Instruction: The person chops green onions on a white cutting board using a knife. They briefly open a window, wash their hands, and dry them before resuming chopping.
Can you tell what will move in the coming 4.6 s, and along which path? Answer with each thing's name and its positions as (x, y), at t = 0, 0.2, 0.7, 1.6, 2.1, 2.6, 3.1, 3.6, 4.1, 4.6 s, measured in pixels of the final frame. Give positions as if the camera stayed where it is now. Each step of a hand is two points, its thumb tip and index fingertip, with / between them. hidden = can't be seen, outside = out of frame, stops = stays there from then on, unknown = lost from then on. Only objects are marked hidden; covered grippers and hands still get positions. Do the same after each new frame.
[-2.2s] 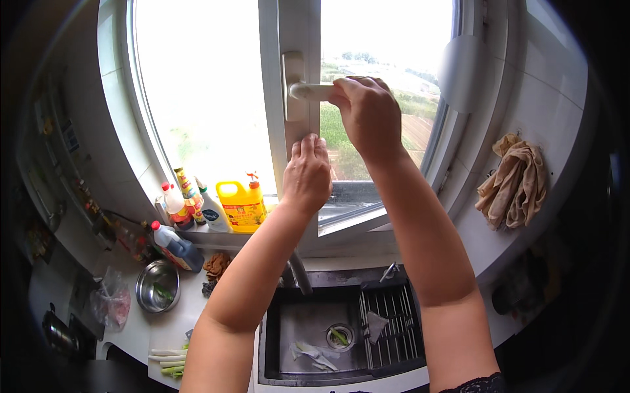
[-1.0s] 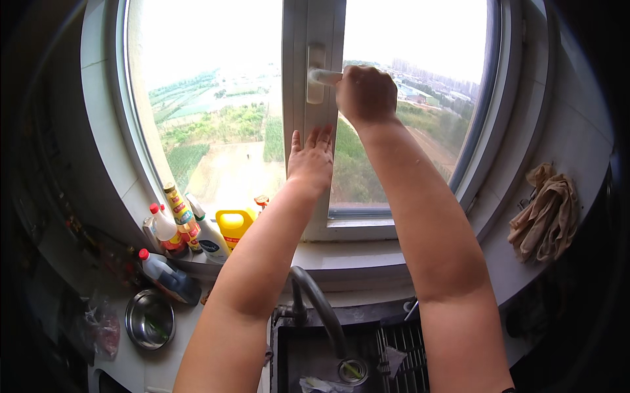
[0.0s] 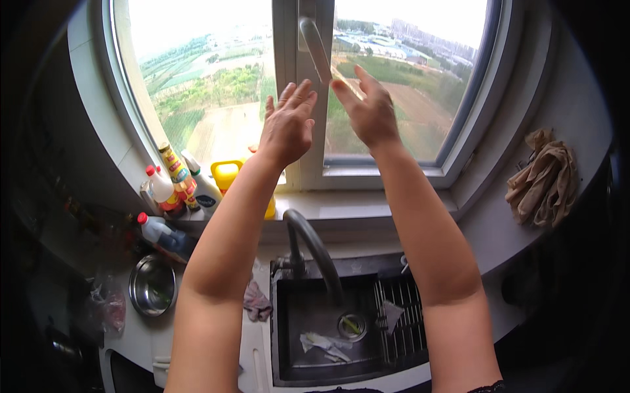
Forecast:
beige hand towel: (542, 181) (542, 181) (542, 181) (542, 181) (542, 181) (542, 181) (542, 181) (548, 166) (558, 173) (543, 173)
left hand: (304, 125)/(312, 98) (280, 236)/(279, 233) (292, 275)/(294, 275) (319, 302)/(302, 293) (294, 286)/(277, 272) (337, 340)/(331, 329) (489, 244)/(477, 218) (541, 180)/(542, 181) (539, 180)/(547, 183) (541, 177)/(531, 179)
right hand: (331, 89)/(355, 76) (374, 234)/(374, 232) (336, 299)/(331, 303) (338, 312)/(336, 313) (338, 315)/(336, 316) (341, 339)/(348, 334) (510, 242)/(531, 226) (547, 193)/(551, 181) (575, 187)/(567, 168) (550, 210)/(546, 199)

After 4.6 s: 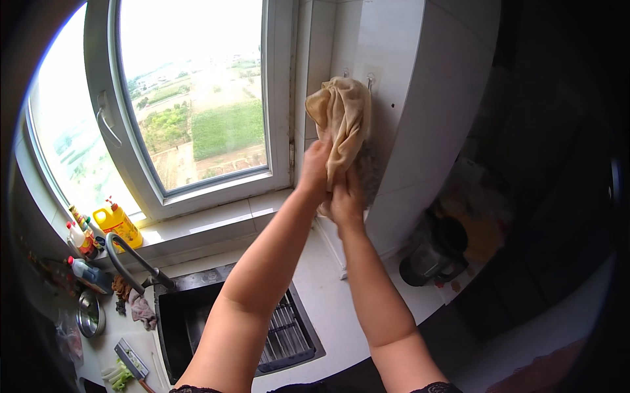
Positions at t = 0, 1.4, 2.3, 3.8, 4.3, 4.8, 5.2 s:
beige hand towel: (341, 128) (341, 134) (337, 150) stops
left hand: (331, 133)/(335, 141) (349, 108)/(344, 94) (279, 284)/(269, 261) (138, 381)/(130, 366) stops
right hand: (348, 164)/(348, 154) (353, 107)/(356, 86) (291, 276)/(293, 255) (145, 380)/(143, 370) (135, 385)/(136, 382) (138, 390)/(139, 386) (137, 391)/(137, 387)

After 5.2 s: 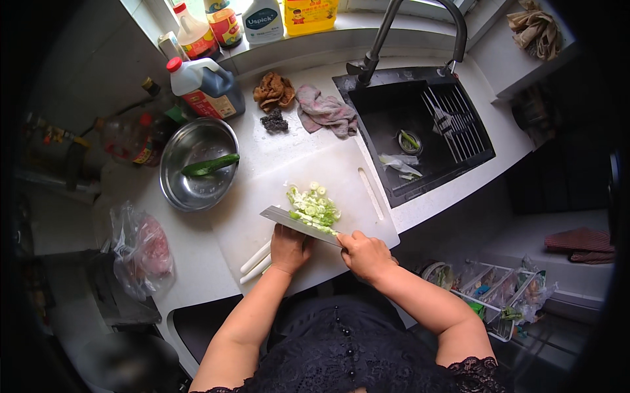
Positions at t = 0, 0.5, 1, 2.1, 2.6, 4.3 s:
cleaver with wooden handle: (300, 226) (303, 221) (296, 214) (307, 223) (303, 213) (306, 220)

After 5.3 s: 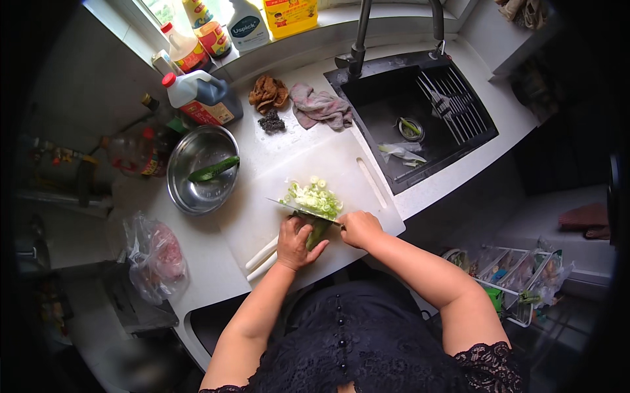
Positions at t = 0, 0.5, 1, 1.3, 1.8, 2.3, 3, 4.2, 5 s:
cleaver with wooden handle: (305, 211) (299, 221) (303, 217) (306, 218) (305, 218) (305, 219) (303, 221) (320, 222) (308, 217)
right hand: (345, 231)/(343, 229) (349, 243)/(344, 239) (351, 236)/(347, 235) (354, 239)/(350, 239) (350, 238)/(346, 236) (355, 241)/(350, 239) (354, 242)/(349, 240) (368, 242)/(363, 240) (349, 235)/(344, 231)

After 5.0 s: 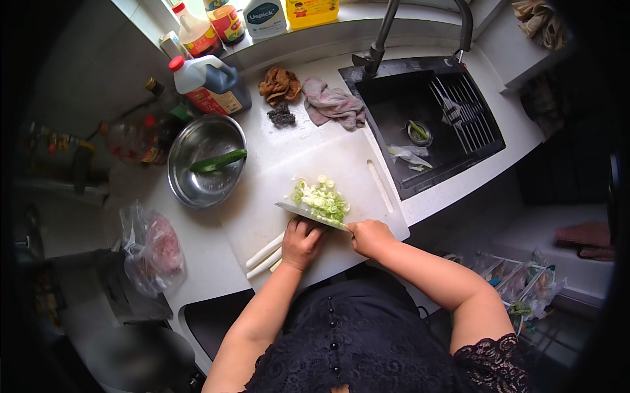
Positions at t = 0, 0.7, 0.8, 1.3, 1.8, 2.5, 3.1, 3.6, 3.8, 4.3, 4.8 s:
cleaver with wooden handle: (313, 216) (322, 223) (328, 223) (310, 219) (315, 215) (306, 217) (306, 219) (316, 227) (307, 219) (302, 215) (302, 216)
right hand: (354, 237)/(348, 232) (370, 247)/(364, 244) (374, 247)/(370, 244) (358, 240)/(352, 237) (364, 240)/(358, 237) (350, 240)/(348, 238) (356, 241)/(347, 237) (366, 250)/(360, 247) (356, 243)/(351, 241) (350, 240)/(345, 237) (347, 239)/(344, 236)

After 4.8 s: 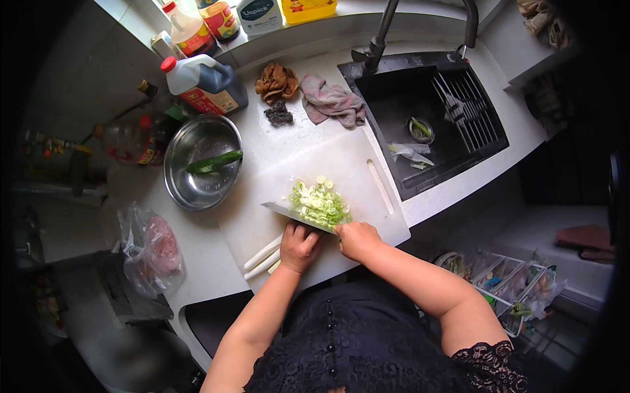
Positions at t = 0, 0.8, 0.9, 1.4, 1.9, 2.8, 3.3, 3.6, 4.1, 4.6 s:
cleaver with wooden handle: (300, 217) (299, 221) (300, 222) (316, 224) (311, 218) (321, 229) (314, 223) (317, 226) (305, 221) (298, 225)
right hand: (346, 240)/(343, 238) (348, 245)/(340, 238) (350, 249)/(342, 242) (368, 251)/(361, 246) (357, 241)/(351, 237) (373, 253)/(365, 247) (360, 248)/(356, 245) (361, 250)/(358, 248) (347, 242)/(344, 242) (349, 249)/(342, 244)

